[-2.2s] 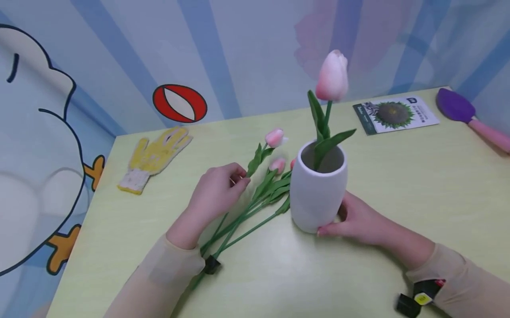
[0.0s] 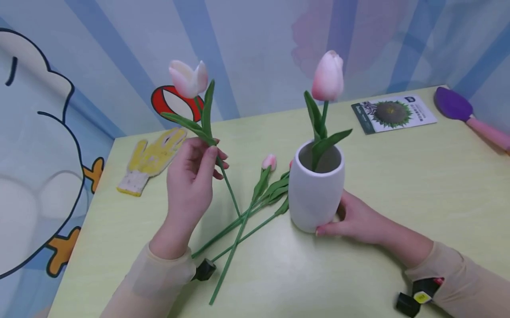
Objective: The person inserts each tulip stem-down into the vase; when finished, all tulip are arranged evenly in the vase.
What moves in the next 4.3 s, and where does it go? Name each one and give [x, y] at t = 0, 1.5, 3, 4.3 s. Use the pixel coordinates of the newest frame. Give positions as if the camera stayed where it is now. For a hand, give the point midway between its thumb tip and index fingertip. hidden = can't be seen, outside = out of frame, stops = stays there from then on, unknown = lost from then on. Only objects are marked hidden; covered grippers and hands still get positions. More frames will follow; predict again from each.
pink tulip with a splayed petal: [213, 144] [194, 147] [142, 143] [120, 145]
left hand: [220, 147] [213, 155] [195, 153] [177, 151]

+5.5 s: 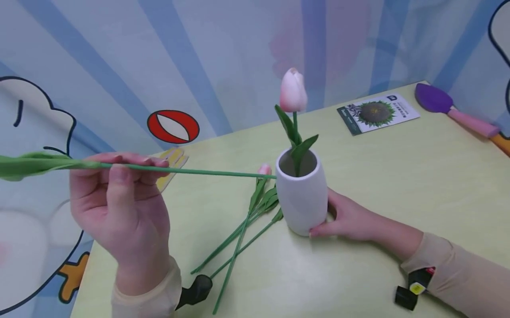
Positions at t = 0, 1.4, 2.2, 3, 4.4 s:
pink tulip with a splayed petal: [84, 164] [150, 160] [193, 165] [231, 159] [293, 168]
left hand: [132, 161] [207, 160] [243, 166] [267, 166] [293, 176]

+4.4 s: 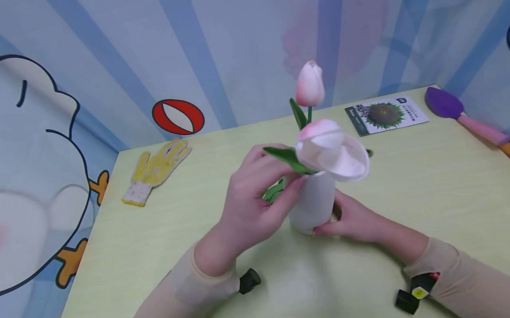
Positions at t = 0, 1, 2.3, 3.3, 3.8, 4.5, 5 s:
pink tulip with a splayed petal: [301, 165] [329, 158] [330, 153] stops
pale pink tulip: [256, 203] [256, 203] [256, 203] [255, 207] [248, 193] [241, 176] [236, 176]
left hand: [302, 172] [307, 175] [258, 173] [254, 206] [250, 194] [247, 181] [248, 183]

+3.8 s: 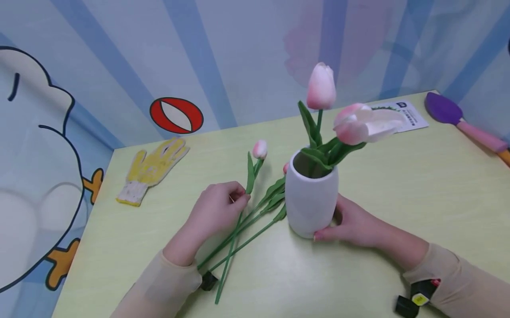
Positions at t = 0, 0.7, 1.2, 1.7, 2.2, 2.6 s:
pale pink tulip: [247, 195] [242, 179] [237, 179] [235, 178] [221, 176] [200, 164]
left hand: [248, 196] [246, 183] [247, 186] [246, 188] [230, 180] [217, 169]

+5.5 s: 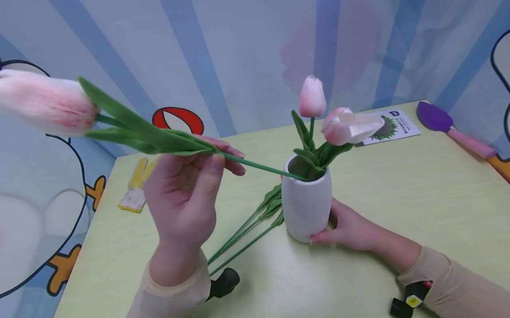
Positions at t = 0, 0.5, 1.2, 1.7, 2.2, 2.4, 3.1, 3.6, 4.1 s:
pale pink tulip: [199, 148] [218, 148] [245, 148] [268, 153] [287, 158] [293, 161] [300, 163] [293, 164] [294, 168]
left hand: [223, 152] [237, 155] [260, 159] [278, 162] [292, 164] [297, 164] [296, 168] [291, 167] [293, 163]

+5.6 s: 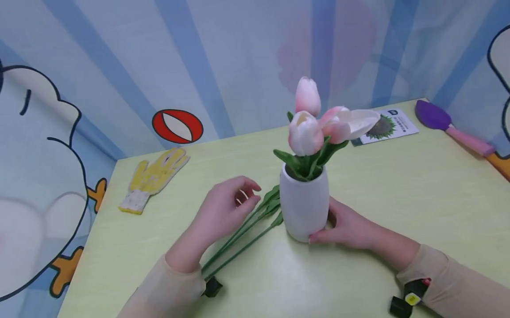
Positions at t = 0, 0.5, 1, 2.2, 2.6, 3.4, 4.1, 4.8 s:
deeper pink tulip: [261, 206] [260, 206] [255, 204] [254, 203] [250, 198] [237, 184] [230, 178] [215, 173]
left hand: [258, 190] [259, 205] [254, 204] [256, 201] [255, 197] [247, 185] [245, 180] [234, 177]

